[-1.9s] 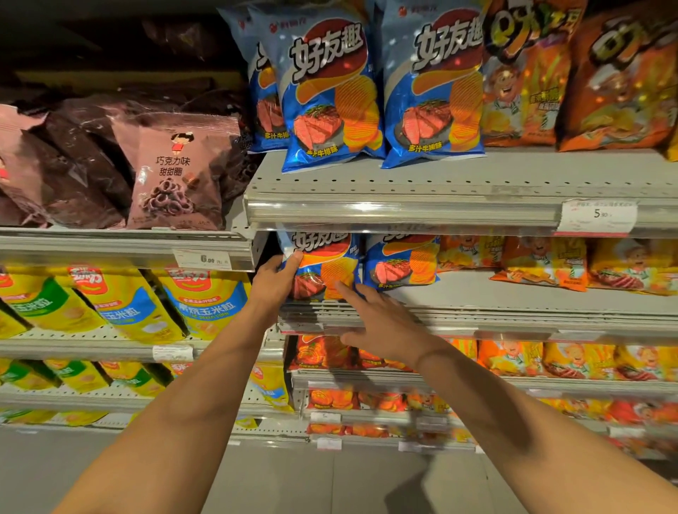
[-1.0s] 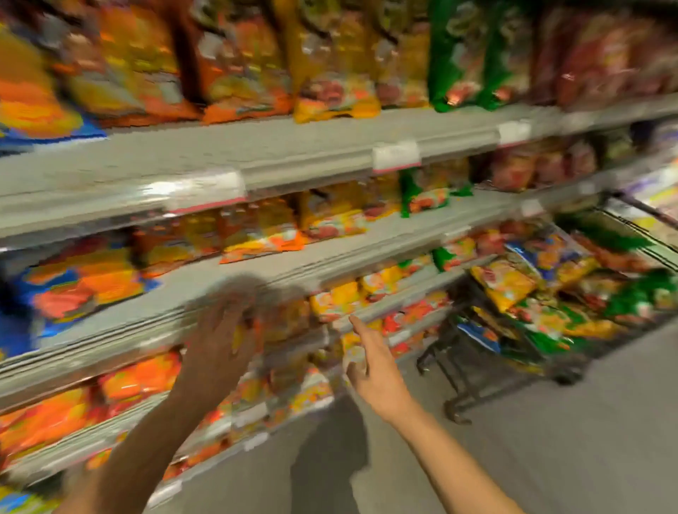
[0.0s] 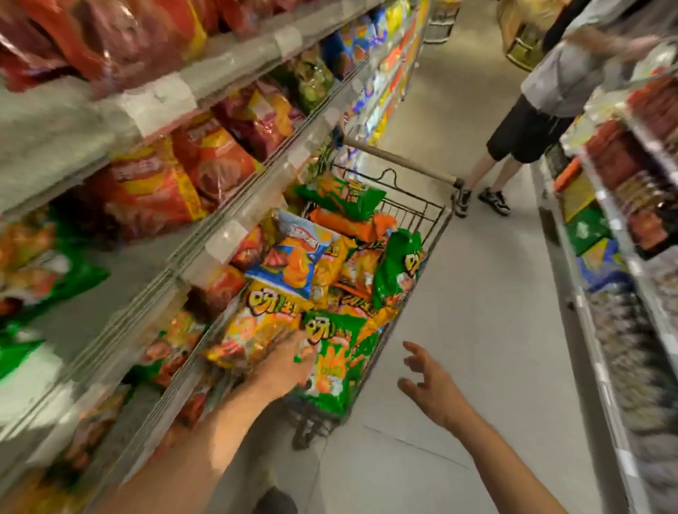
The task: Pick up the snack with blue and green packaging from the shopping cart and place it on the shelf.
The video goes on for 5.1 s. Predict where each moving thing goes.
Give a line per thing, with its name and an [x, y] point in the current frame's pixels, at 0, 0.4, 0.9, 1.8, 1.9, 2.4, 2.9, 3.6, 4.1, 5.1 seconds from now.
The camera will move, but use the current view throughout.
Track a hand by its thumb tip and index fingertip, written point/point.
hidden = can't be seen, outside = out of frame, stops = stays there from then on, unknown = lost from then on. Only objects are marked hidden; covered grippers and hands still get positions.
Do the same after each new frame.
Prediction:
blue steak-flavor chip bag: [295, 254] [295, 254] [299, 258] [319, 259] [318, 261] [324, 261] [288, 419] outside outside outside
green potato stick bag: [399, 267] [399, 267] [396, 271] [363, 269] [368, 271] [367, 257] [353, 333] outside outside [126, 420]
left hand: [314, 351]/[308, 334] [314, 295]/[304, 277] [304, 257]/[277, 241] [323, 253]/[300, 250] [324, 263]/[300, 254] [331, 256]/[302, 258] [289, 433]/[272, 415] outside outside outside
right hand: [401, 379]/[405, 343] [391, 306]/[396, 283] [414, 250]/[402, 220] [382, 242]/[382, 241] [379, 257]/[375, 254] [368, 265]/[370, 255] [368, 348]/[356, 327] outside outside [118, 396]/[114, 395]

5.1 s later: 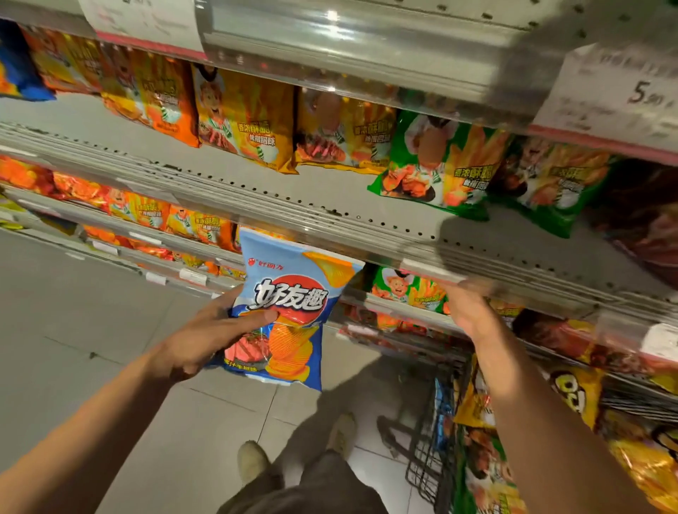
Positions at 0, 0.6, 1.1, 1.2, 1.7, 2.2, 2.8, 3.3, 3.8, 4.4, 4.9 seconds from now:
blue steak-flavor chip bag: [284, 313] [276, 301] [223, 287] [166, 281] outside outside outside outside outside outside outside
green potato stick bag: [411, 289] [406, 286] [400, 280] stops
left hand: [275, 317]/[282, 298] [264, 306]/[274, 278] [202, 291]/[217, 256] [152, 288]/[171, 253] outside outside outside outside outside [107, 210]/[117, 159] [391, 461]/[430, 431]
right hand: [433, 279]/[433, 276] [417, 280]/[432, 277] [335, 301]/[335, 295] [284, 287]/[279, 281] [55, 221]/[36, 203] outside outside outside outside [141, 233]/[170, 208] outside

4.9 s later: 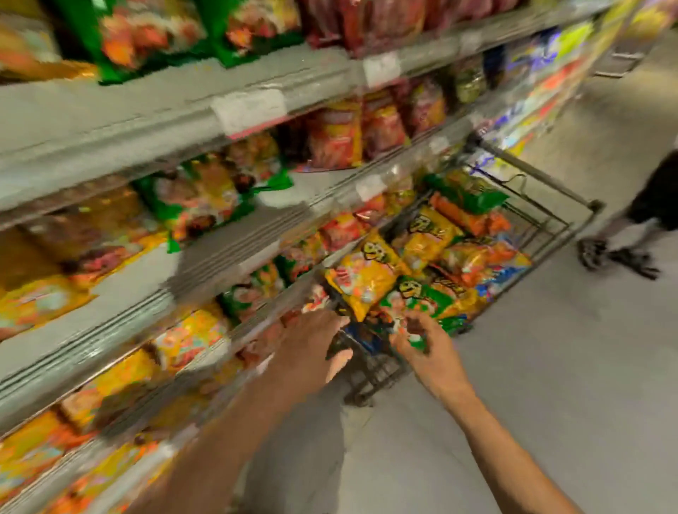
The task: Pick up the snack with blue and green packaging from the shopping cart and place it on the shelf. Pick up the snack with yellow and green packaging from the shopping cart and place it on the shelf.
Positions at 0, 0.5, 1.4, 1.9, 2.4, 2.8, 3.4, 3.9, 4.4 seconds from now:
yellow potato stick bag: [366, 273] [369, 272] [359, 292] [360, 299] [362, 314] [332, 369] [237, 429] [200, 418] [221, 371]
green potato stick bag: [466, 191] [466, 191] [458, 192] [456, 204] [444, 232] [407, 295] [336, 318] [339, 317] [333, 290]
left hand: [350, 347]/[346, 316] [390, 266]/[381, 247] [380, 273]/[373, 243] [382, 274]/[367, 273] [374, 290]/[358, 292] [340, 348]/[329, 341] [226, 432]/[206, 422] [178, 429]/[160, 419] [205, 362]/[179, 355]
right hand: [393, 339]/[398, 320] [468, 282]/[477, 272] [472, 178]/[474, 172] [457, 203]/[466, 180] [447, 230]/[450, 203] [417, 296]/[410, 261] [354, 327]/[347, 260] [351, 333]/[346, 260] [347, 293]/[341, 233]

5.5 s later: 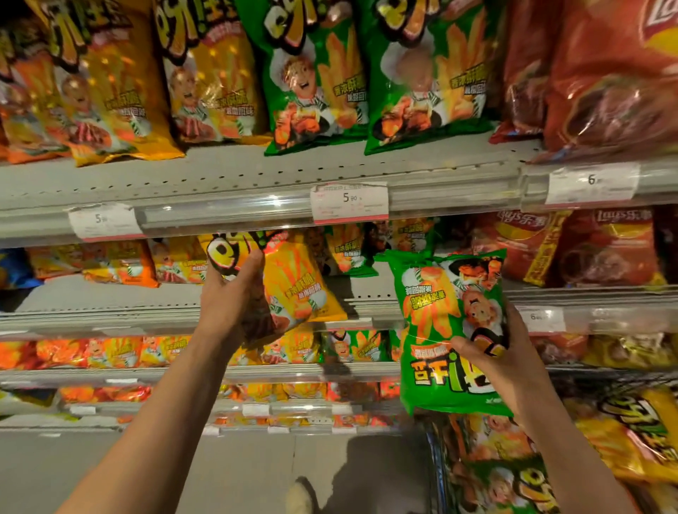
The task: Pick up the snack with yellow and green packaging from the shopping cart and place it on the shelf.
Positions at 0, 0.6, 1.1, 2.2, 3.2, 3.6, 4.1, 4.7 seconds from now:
yellow potato stick bag: [275, 284] [309, 264] [309, 264] [246, 270] [220, 268] stops
green potato stick bag: [450, 331] [440, 327] [425, 328] [322, 329] [343, 348] [326, 301] [327, 268] [319, 265]
left hand: [257, 251]/[246, 248] [304, 239]/[305, 251] [291, 237]/[294, 247] [234, 254]/[232, 266] [285, 297]/[292, 248] [311, 309]/[324, 276] [312, 267]/[312, 251] [300, 228]/[300, 242]
right hand: [449, 340]/[479, 294] [444, 336]/[478, 290] [431, 336]/[461, 287] [319, 336]/[360, 285] [354, 369]/[328, 300] [338, 302]/[310, 255] [346, 292]/[372, 251] [338, 262]/[358, 266]

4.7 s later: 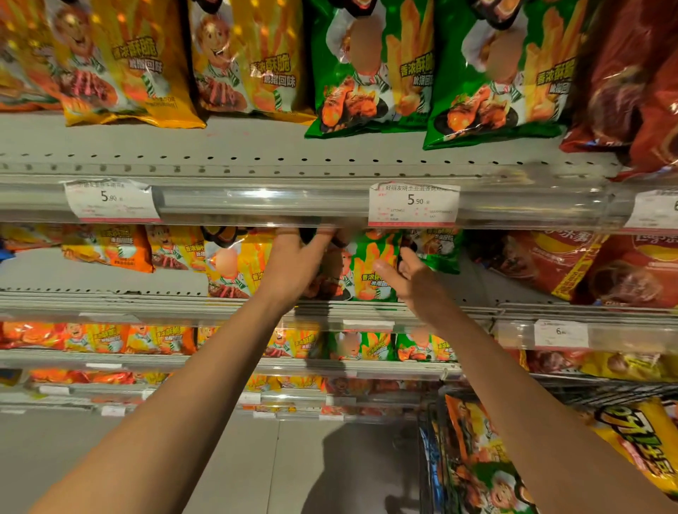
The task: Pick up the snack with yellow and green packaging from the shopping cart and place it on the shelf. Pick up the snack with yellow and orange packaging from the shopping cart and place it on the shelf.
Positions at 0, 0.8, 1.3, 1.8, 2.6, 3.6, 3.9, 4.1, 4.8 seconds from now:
yellow potato stick bag: [641, 437] [641, 437] [641, 437] [641, 437] [641, 437] [641, 440] [626, 417] [607, 417] [424, 499]
left hand: [334, 223]/[333, 239] [321, 228]/[324, 246] [331, 336]/[344, 292] [419, 409]/[428, 377] [605, 454]/[596, 425] [654, 443]/[647, 423] [648, 409]/[624, 391] [634, 400]/[600, 384] [430, 491]/[425, 459]
right hand: [370, 263]/[387, 267] [374, 271]/[377, 275] [397, 422]/[406, 392] outside outside outside outside outside outside

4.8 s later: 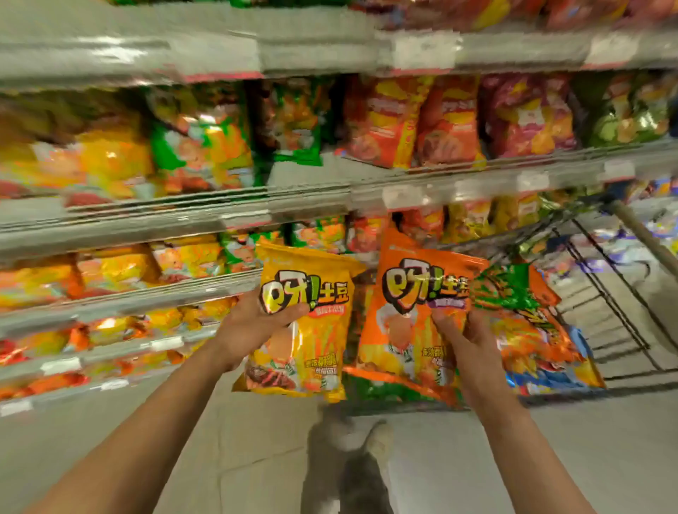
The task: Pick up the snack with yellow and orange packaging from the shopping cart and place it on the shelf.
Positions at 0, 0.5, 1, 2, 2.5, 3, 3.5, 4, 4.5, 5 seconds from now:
yellow potato stick bag: [300, 321] outside outside outside outside outside outside outside outside outside
orange potato stick bag: [415, 318] [146, 309] outside outside outside outside outside stops
left hand: [300, 309]/[298, 293] outside outside outside outside outside outside outside outside outside
right hand: [431, 314]/[433, 307] [156, 327]/[159, 311] outside outside outside outside outside outside/[3, 155] outside/[21, 171] [11, 213]/[4, 179]

